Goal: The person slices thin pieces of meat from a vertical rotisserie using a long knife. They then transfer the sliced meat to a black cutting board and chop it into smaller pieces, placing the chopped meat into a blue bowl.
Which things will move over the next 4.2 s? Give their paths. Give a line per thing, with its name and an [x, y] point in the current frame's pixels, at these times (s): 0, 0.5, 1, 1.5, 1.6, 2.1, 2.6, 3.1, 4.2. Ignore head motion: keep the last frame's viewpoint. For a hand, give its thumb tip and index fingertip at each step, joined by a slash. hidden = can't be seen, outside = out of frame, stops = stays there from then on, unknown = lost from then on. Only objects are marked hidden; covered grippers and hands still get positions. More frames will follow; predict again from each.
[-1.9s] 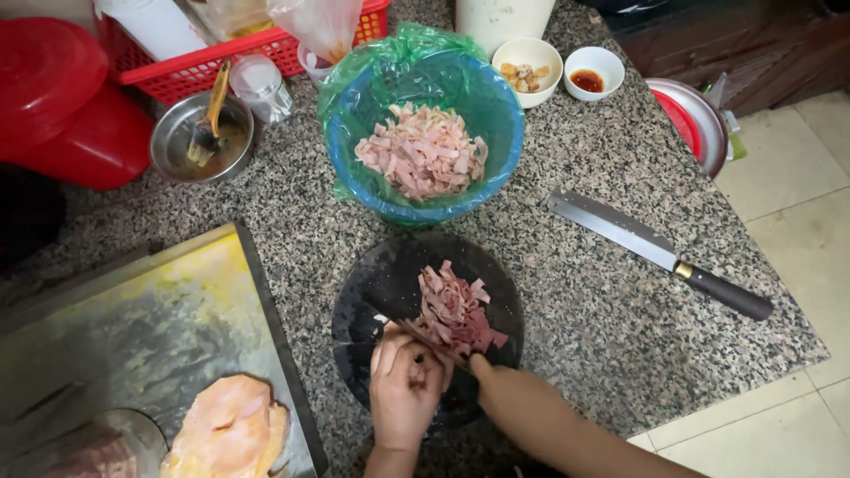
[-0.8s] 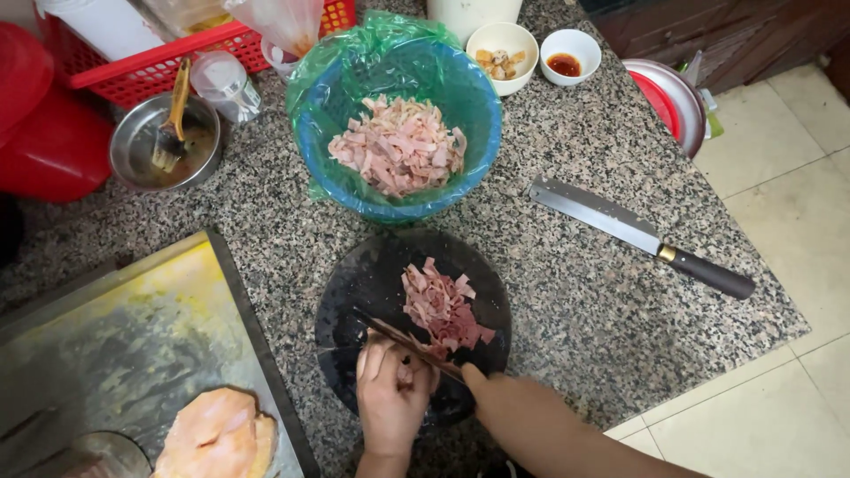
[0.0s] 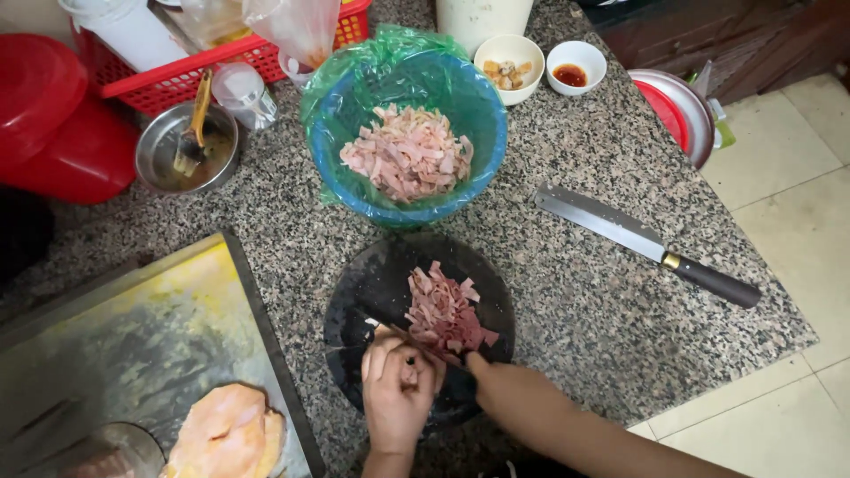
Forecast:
cleaver with wooden handle: [436, 351] [450, 370] [446, 366] [431, 356] [410, 342] [418, 339] [449, 321] [490, 350] [503, 308]
pile of dark pink meat strips: [446, 312] [446, 312] [446, 312] [446, 312] [446, 312] [446, 312] [445, 292] [451, 294] [444, 302]
left hand: [416, 359]/[415, 356] [421, 361]/[414, 353] [416, 361]/[412, 353] [416, 358]/[415, 353] [414, 359]/[415, 355] [418, 361]/[418, 357] [469, 354]/[477, 341] [432, 317]/[448, 296] [481, 320]/[397, 304]
right hand: [490, 392]/[483, 380] [520, 438]/[508, 410] [514, 422]/[505, 399] [478, 392]/[473, 384] [457, 379]/[456, 371] [465, 380]/[459, 360] [493, 362]/[515, 351] [523, 384]/[533, 363] [538, 311]/[537, 315]

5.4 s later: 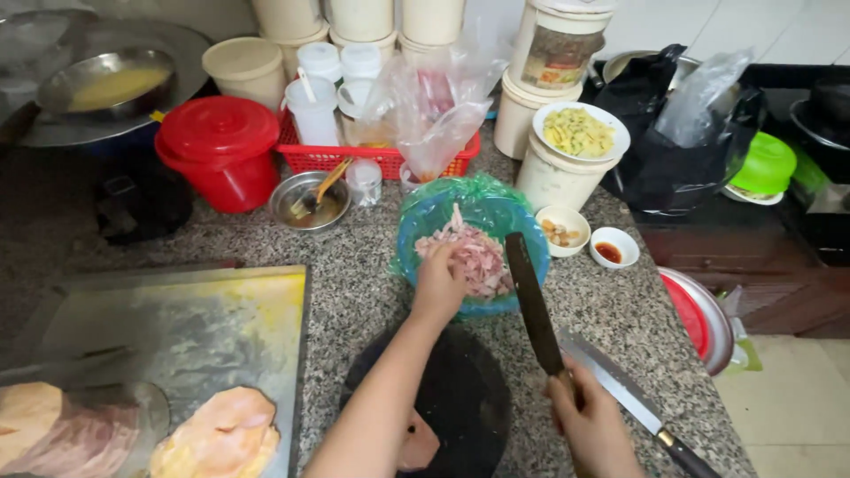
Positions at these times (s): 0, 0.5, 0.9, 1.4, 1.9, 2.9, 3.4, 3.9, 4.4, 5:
cleaver with wooden handle: [537, 316] [518, 390] [477, 411] [493, 409] [477, 401] [450, 412] [461, 421] [468, 434] [455, 419] [427, 403]
pale pink meat slice: [417, 441] [419, 429] [436, 428] [446, 421] [444, 417] [416, 409] stops
left hand: [454, 263]/[464, 246] [381, 421]/[361, 408] [409, 436]/[381, 424] [437, 427]/[424, 430] [424, 423]/[416, 415] [444, 415]/[440, 404] [445, 416]/[439, 413] [441, 422]/[436, 429] [439, 415]/[438, 424] [439, 416]/[432, 437]
right hand: [552, 379]/[546, 369] [559, 446]/[546, 421] [525, 458]/[506, 433] [532, 458]/[524, 434] [523, 452]/[505, 419] [510, 463]/[483, 437] outside/[490, 451] outside/[505, 476] [521, 465]/[494, 447] [492, 446]/[467, 423]

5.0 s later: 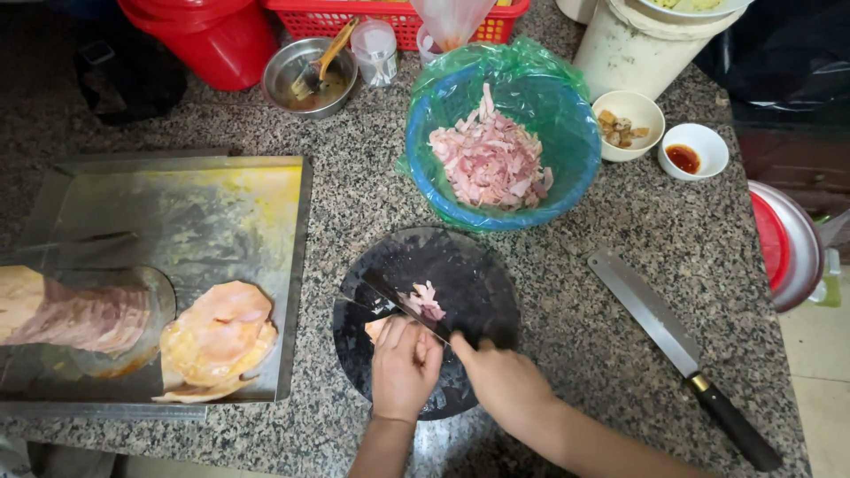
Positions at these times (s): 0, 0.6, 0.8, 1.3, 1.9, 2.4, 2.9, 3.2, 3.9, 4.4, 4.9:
cleaver with wooden handle: [420, 319] [436, 325] [460, 336] [443, 338] [421, 322] [410, 319] [441, 343] [426, 327] [489, 304] [459, 337] [463, 359]
small heap of light pink meat bits: [425, 300] [425, 300] [425, 300] [425, 300] [425, 300] [425, 300] [425, 300] [425, 300] [442, 298] stops
left hand: [426, 337]/[415, 358] [434, 342]/[429, 335] [433, 351]/[428, 330] [425, 342]/[424, 327] [425, 344]/[419, 327] [424, 345]/[419, 334] [420, 345]/[418, 333] [424, 344]/[420, 338] [486, 342]/[485, 338] [427, 361]/[422, 342] [421, 348]/[417, 360]
right hand: [484, 370]/[461, 344] [494, 378]/[485, 366] [509, 382]/[494, 354] [510, 396]/[481, 368] [485, 370]/[460, 346] [468, 362]/[448, 344] [502, 392]/[476, 366] [491, 379]/[466, 357] [533, 359]/[526, 356] [514, 392]/[504, 379] [524, 428]/[503, 399]

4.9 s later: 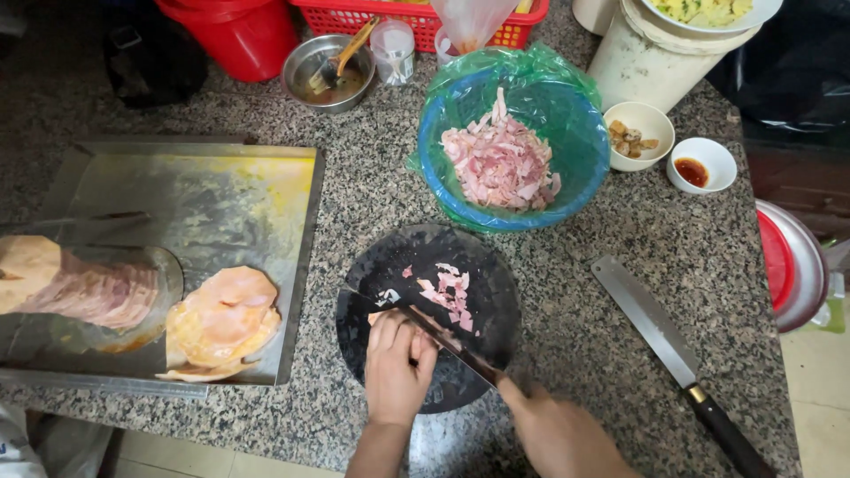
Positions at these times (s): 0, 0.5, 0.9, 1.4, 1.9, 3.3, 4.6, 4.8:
cleaver with wooden handle: [462, 353] [431, 327] [427, 319] [429, 324] [422, 316] [450, 348] [430, 333] [425, 330]
left hand: [421, 340]/[417, 351] [422, 336]/[418, 334] [423, 337]/[421, 332] [422, 338]/[417, 326] [423, 336]/[420, 332] [421, 339]/[413, 331] stops
right hand: [519, 424]/[499, 394] [494, 385]/[466, 356] [480, 373]/[461, 347] [493, 380]/[464, 350] [475, 371]/[462, 352] [507, 413]/[486, 387] [490, 394]/[468, 369] [478, 379]/[457, 357]

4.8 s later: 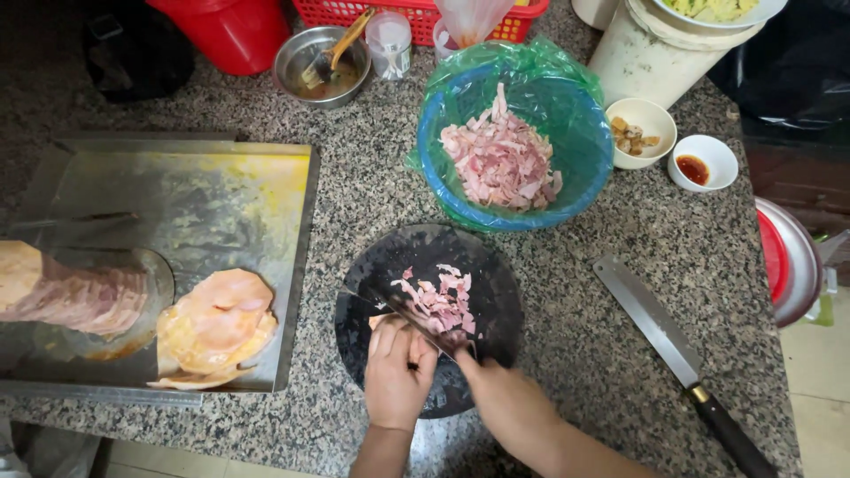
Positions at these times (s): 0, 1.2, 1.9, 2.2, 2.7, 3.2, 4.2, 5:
cleaver with wooden handle: [428, 332] [414, 323] [441, 348] [411, 325] [456, 363] [443, 353] [440, 353] [415, 337]
right hand: [483, 382]/[461, 359] [470, 374]/[458, 359] [498, 410]/[472, 378] [463, 373]/[452, 355] [516, 436]/[495, 407] [504, 417]/[480, 395] [496, 414]/[477, 392] [485, 392]/[461, 372]

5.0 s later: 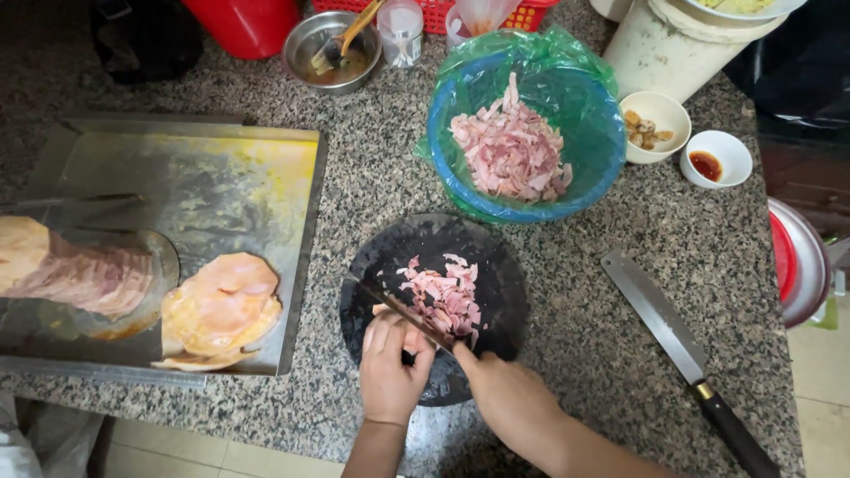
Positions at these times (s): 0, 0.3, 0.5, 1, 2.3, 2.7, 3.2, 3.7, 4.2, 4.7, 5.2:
cleaver with wooden handle: [420, 324] [423, 326] [413, 314] [452, 348] [422, 329] [413, 320] [438, 344] [403, 315] [444, 341] [419, 329] [414, 323]
left hand: [418, 336]/[412, 330] [420, 337]/[413, 335] [422, 337]/[413, 328] [411, 336]/[411, 329] [410, 338]/[407, 345] [412, 339]/[408, 342] [407, 340]/[408, 336] [411, 340]/[409, 337] [415, 344]/[411, 341] [409, 341]/[406, 350] [416, 342]/[409, 343]
right hand: [488, 380]/[465, 360] [485, 382]/[462, 362] [473, 366]/[456, 349] [509, 419]/[502, 409] [479, 385]/[465, 368] [462, 364]/[459, 357] [495, 407]/[482, 404] [456, 361]/[444, 350] [490, 396]/[498, 407] [473, 375]/[461, 361] [463, 365]/[462, 361]

